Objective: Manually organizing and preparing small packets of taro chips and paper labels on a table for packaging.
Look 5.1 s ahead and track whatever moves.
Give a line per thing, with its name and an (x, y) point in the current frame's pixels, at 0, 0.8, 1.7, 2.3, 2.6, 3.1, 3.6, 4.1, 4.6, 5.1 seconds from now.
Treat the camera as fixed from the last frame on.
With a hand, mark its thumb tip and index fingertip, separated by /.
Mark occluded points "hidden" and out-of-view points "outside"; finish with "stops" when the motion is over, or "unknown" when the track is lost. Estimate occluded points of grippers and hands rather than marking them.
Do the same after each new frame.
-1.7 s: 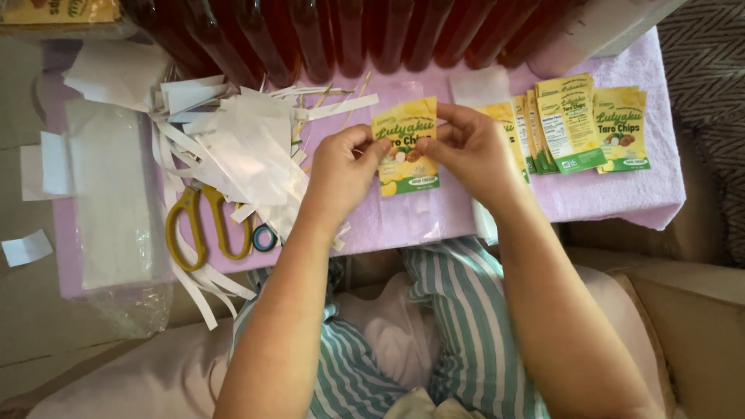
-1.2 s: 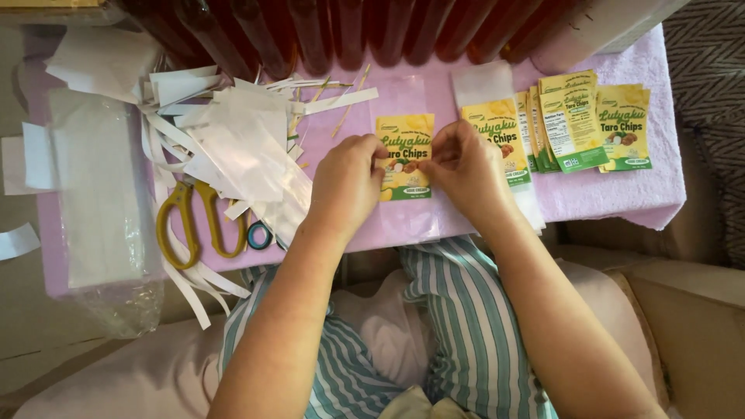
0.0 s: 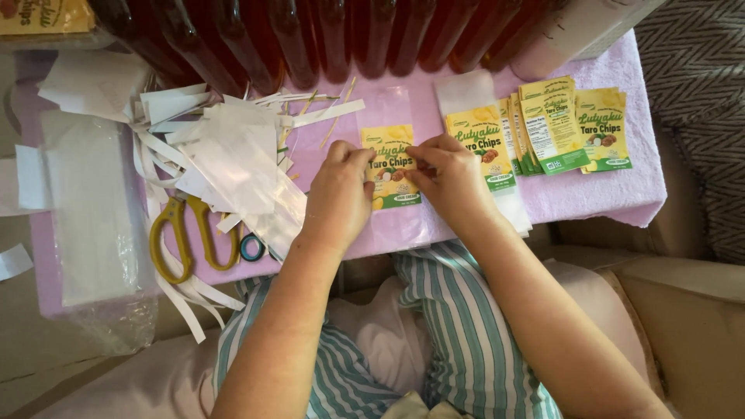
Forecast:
yellow taro chips label: (390, 168) (389, 168) (386, 157) (370, 144) (366, 144) (379, 167) (380, 159) (385, 164) (472, 153) (475, 145)
clear plastic bag: (391, 169) (391, 169) (391, 169) (391, 169) (391, 169) (391, 169) (389, 165) (387, 172) (474, 162) (478, 157)
white backing paper: hidden hidden hidden (394, 169) (391, 165) (280, 149) (120, 96) (91, 86) stops
clear plastic bag: hidden hidden hidden hidden hidden hidden hidden hidden (275, 206) (260, 196)
left hand: (368, 187)/(372, 158) (366, 186)/(370, 158) (352, 183)/(352, 157) (368, 172)/(377, 165) (365, 173)/(375, 174) (240, 163)/(244, 149) (109, 123)/(102, 115) (190, 120)/(149, 99) (261, 183)/(197, 152) (216, 179)/(179, 153)
right hand: (412, 175)/(408, 153) (409, 174)/(404, 153) (401, 148)/(383, 121) (373, 135)/(364, 134) (372, 134)/(364, 134) (371, 155)/(364, 140) (347, 196)/(373, 121) (392, 177)/(400, 112) (438, 188)/(491, 125) (458, 170)/(499, 124)

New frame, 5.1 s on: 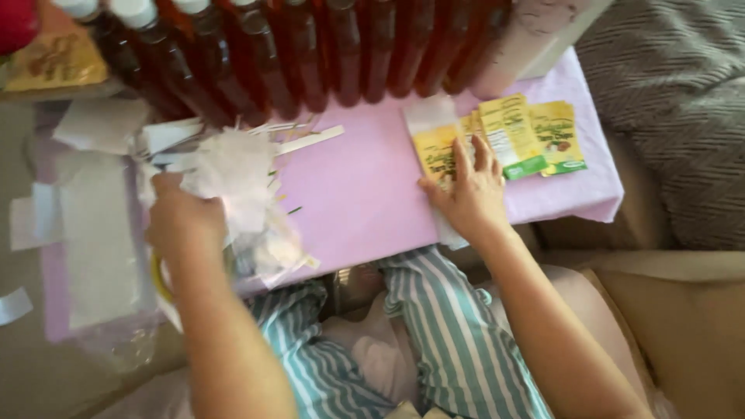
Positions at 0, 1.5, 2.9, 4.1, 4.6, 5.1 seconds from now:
yellow taro chips label: (558, 137) (441, 151) (371, 201) (365, 189) (369, 195) (369, 195)
clear plastic bag: (250, 215) (363, 178) (338, 146) stops
left hand: (209, 202)/(175, 181) (346, 153)/(333, 131) (337, 187)/(341, 184) (330, 180)/(331, 185) (331, 189)/(337, 193) (336, 188)/(337, 191)
right hand: (428, 180)/(461, 137) (439, 152)/(449, 139) (349, 183)/(366, 168) (342, 181)/(358, 159) (350, 190)/(360, 151) (347, 191)/(359, 152)

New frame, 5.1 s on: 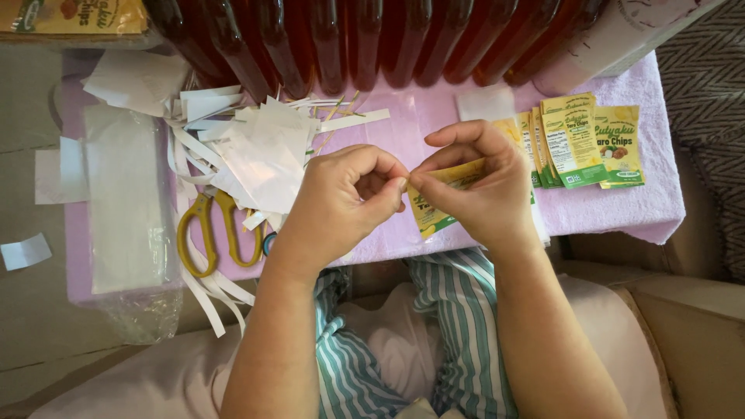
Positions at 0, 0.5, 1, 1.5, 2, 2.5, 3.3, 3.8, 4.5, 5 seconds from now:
left hand: (402, 184)/(404, 188) (396, 175)/(395, 185) (399, 180)/(405, 189) (402, 179)/(406, 187) (404, 180)/(410, 188) (406, 178)/(410, 183) (402, 170)/(401, 180) (408, 179)/(408, 187) (403, 168)/(402, 178) (407, 173)/(411, 182)

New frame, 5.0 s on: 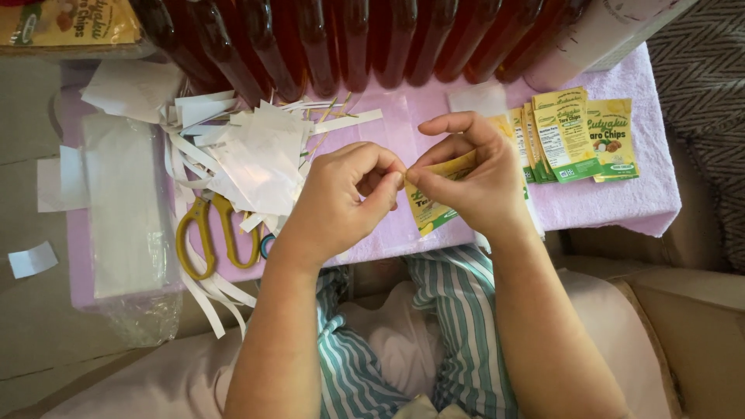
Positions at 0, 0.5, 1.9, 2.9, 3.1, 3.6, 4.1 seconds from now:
yellow taro chips label: (438, 192) (438, 194) (393, 124) (416, 122) (415, 123) (396, 168) (391, 160)
left hand: (396, 175)/(400, 183) (398, 174)/(401, 183) (397, 157)/(398, 162) (384, 137)/(392, 115) (384, 144)/(393, 111) (384, 157)/(382, 152) (370, 166)/(372, 157)
right hand: (413, 182)/(420, 134) (412, 186)/(420, 136) (409, 148)/(409, 130) (429, 142)/(420, 125) (429, 142)/(423, 111) (392, 149)/(398, 155) (404, 166)/(419, 138)

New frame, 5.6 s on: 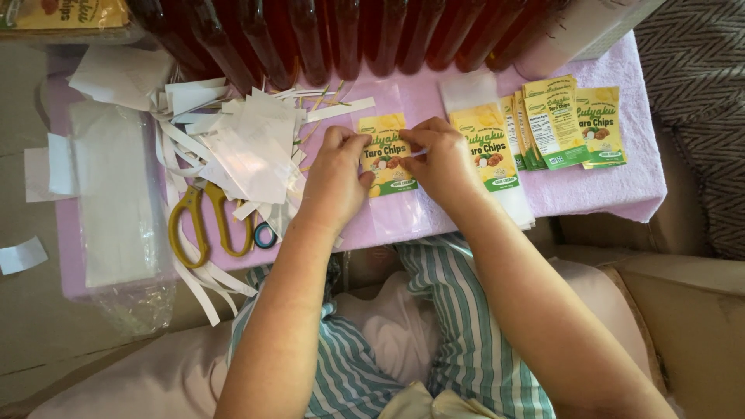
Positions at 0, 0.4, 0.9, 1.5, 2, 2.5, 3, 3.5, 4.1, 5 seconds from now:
yellow taro chips label: (387, 155) (387, 154) (386, 155) (380, 153) (372, 139) (371, 135) (376, 160) (370, 150) (381, 156) (416, 135)
clear plastic bag: (388, 161) (388, 161) (388, 161) (388, 161) (388, 161) (388, 161) (388, 161) (373, 170) (375, 164) (425, 129)
white backing paper: hidden hidden hidden hidden hidden (386, 153) (409, 230) (60, 23) (131, 76) (133, 83)
left hand: (370, 179)/(369, 142) (370, 178)/(368, 140) (369, 178)/(368, 141) (364, 176)/(365, 143) (355, 176)/(363, 172) (367, 160)/(370, 165) (392, 250)/(393, 252) (80, 102)/(60, 91) (182, 99)/(168, 94) (176, 137)/(170, 99)
right hand: (406, 163)/(400, 134) (404, 162)/(400, 135) (404, 161)/(400, 135) (394, 164)/(387, 120) (377, 118)/(359, 113) (387, 116)/(365, 116) (372, 143)/(362, 124) (341, 176)/(349, 127) (358, 179)/(391, 97) (428, 135)/(438, 90)

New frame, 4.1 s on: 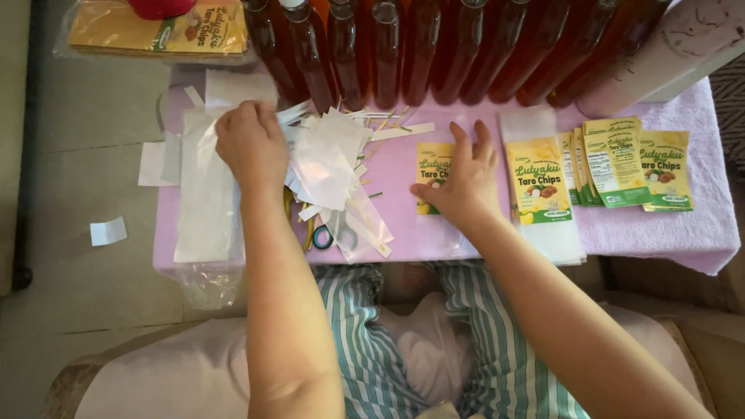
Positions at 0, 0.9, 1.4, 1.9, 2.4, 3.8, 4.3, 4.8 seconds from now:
yellow taro chips label: (436, 177) (472, 161) (650, 164) (596, 170) (536, 178) (545, 178) stops
clear plastic bag: (442, 182) (479, 156) (654, 167) (597, 173) (537, 185) (546, 184) stops
left hand: (273, 112)/(262, 107) (261, 143)/(263, 111) (239, 133)/(226, 95) (239, 134)/(222, 101) (206, 161)/(177, 136) (286, 127)/(267, 97) (344, 212)/(322, 195) (319, 206)/(307, 205)
right hand: (413, 196)/(453, 124) (485, 162)/(498, 121) (671, 166)/(700, 129) (613, 189)/(644, 153) (504, 200)/(558, 158) (399, 272)/(395, 227) (378, 224)/(377, 189) (380, 211)/(378, 178)

